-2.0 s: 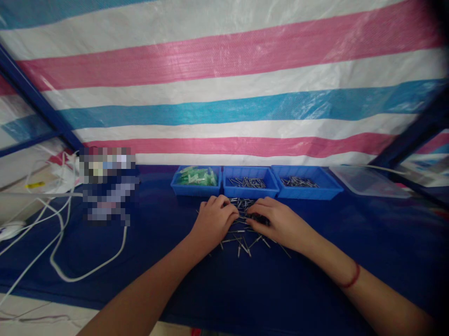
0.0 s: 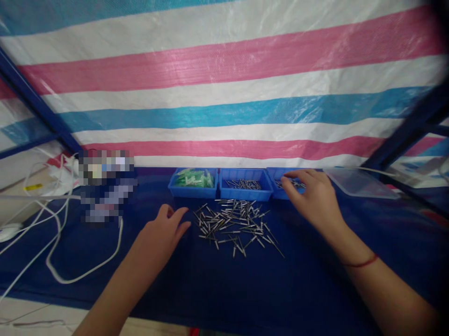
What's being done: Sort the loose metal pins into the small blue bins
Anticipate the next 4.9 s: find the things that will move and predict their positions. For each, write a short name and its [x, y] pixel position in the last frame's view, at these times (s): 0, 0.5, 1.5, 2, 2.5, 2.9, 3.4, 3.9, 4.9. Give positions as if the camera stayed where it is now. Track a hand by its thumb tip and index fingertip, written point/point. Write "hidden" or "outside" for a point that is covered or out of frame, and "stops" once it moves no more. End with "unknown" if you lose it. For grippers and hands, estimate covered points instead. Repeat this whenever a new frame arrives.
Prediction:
left hand: [188, 222]/[188, 210] [189, 239]/[193, 237] [239, 200]/[238, 193] [250, 209]/[252, 212] [245, 206]/[241, 204] [245, 210]/[242, 194] [203, 219]/[202, 203] [217, 244]/[217, 213] [243, 218]/[241, 207]
right hand: [284, 181]/[283, 178] [249, 212]/[245, 212] [249, 208]/[245, 206] [249, 207]/[246, 209] [251, 205]/[247, 204] [256, 200]/[250, 201] [279, 196]/[284, 197] [253, 240]/[255, 235] [251, 208]/[251, 211]

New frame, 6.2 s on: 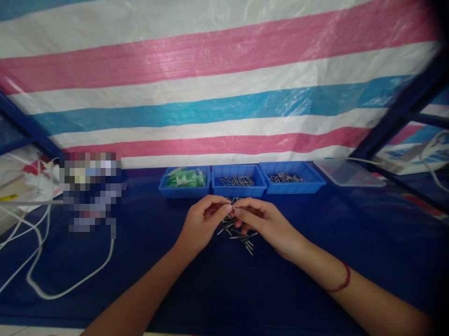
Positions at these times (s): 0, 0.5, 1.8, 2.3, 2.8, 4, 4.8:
left hand: [230, 208]/[231, 207] [233, 213]/[234, 209] [214, 205]/[215, 207] [233, 212]/[235, 214] [231, 211]/[231, 209] [217, 239]/[216, 216] [214, 206]/[220, 200]
right hand: [234, 213]/[231, 213] [241, 209]/[239, 208] [236, 217]/[232, 214] [239, 209]/[237, 210] [240, 208]/[237, 207] [249, 244]/[236, 213] [238, 217]/[234, 207]

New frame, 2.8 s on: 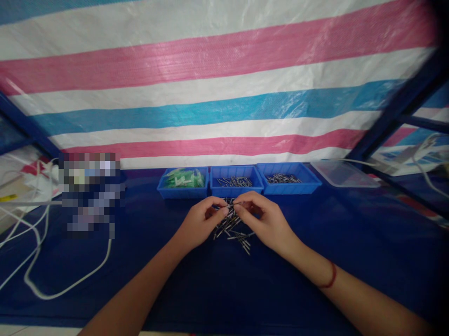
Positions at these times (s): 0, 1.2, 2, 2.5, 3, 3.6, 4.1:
metal pin: hidden hidden hidden [230, 207] [230, 206] [263, 172] hidden
left hand: [228, 211]/[228, 209] [214, 238]/[214, 217] [212, 206]/[218, 200] [230, 213]/[233, 206] [227, 210]/[228, 207] [222, 221]/[221, 204] [216, 222]/[220, 222]
right hand: [237, 208]/[235, 207] [246, 243]/[233, 214] [236, 217]/[232, 207] [236, 211]/[234, 209] [237, 209]/[235, 207] [267, 179]/[266, 179] [240, 230]/[239, 222]

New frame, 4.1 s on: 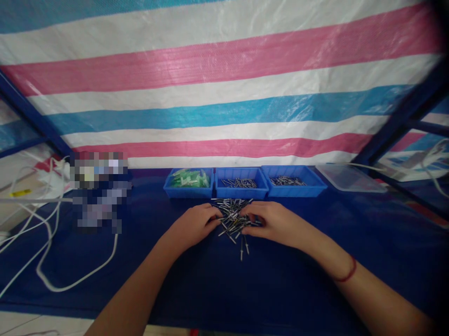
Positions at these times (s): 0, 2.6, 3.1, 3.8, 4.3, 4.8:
metal pin: hidden hidden hidden [240, 198] [239, 201] [259, 181]
right hand: [245, 230]/[244, 222] [251, 209]/[249, 213] [241, 209]/[240, 212] [246, 200]/[243, 204] [242, 206]/[237, 209] [267, 183]/[265, 183]

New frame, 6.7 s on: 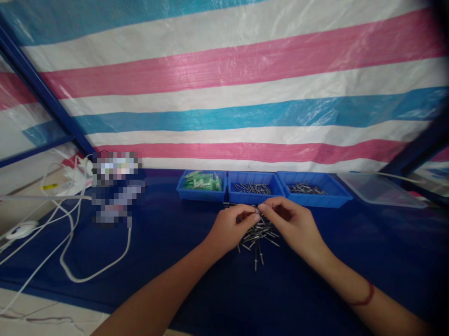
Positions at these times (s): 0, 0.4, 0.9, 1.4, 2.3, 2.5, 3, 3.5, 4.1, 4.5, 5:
metal pin: [257, 210] [261, 199] hidden hidden hidden hidden hidden hidden hidden hidden hidden
left hand: [259, 217]/[261, 218] [254, 216]/[253, 206] [250, 220]/[249, 220] [252, 211]/[253, 212] [257, 214]/[259, 214] [254, 211]/[254, 212] [258, 229]/[255, 221] [254, 227]/[250, 224] [254, 214]/[255, 214] [251, 207]/[253, 209] [249, 204]/[251, 205]
right hand: [262, 209]/[262, 210] [272, 200]/[268, 200] [294, 188]/[293, 184] [254, 222]/[249, 221] [261, 211]/[259, 209] [260, 210]/[258, 209] [314, 181]/[317, 183] [274, 200]/[273, 201] [258, 213]/[256, 212] [258, 213]/[249, 210] [254, 217]/[250, 218]

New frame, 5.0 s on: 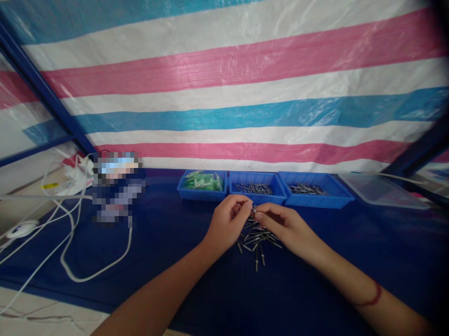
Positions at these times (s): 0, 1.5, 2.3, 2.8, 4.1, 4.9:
left hand: [250, 204]/[252, 206] [253, 213]/[255, 214] [253, 209]/[255, 208] [265, 235]/[259, 218] [250, 209]/[252, 212] [255, 213]/[255, 214]
right hand: [256, 218]/[251, 218] [259, 216]/[256, 218] [258, 215]/[256, 214] [311, 180]/[309, 181] [258, 213]/[254, 214] [263, 210]/[259, 210]

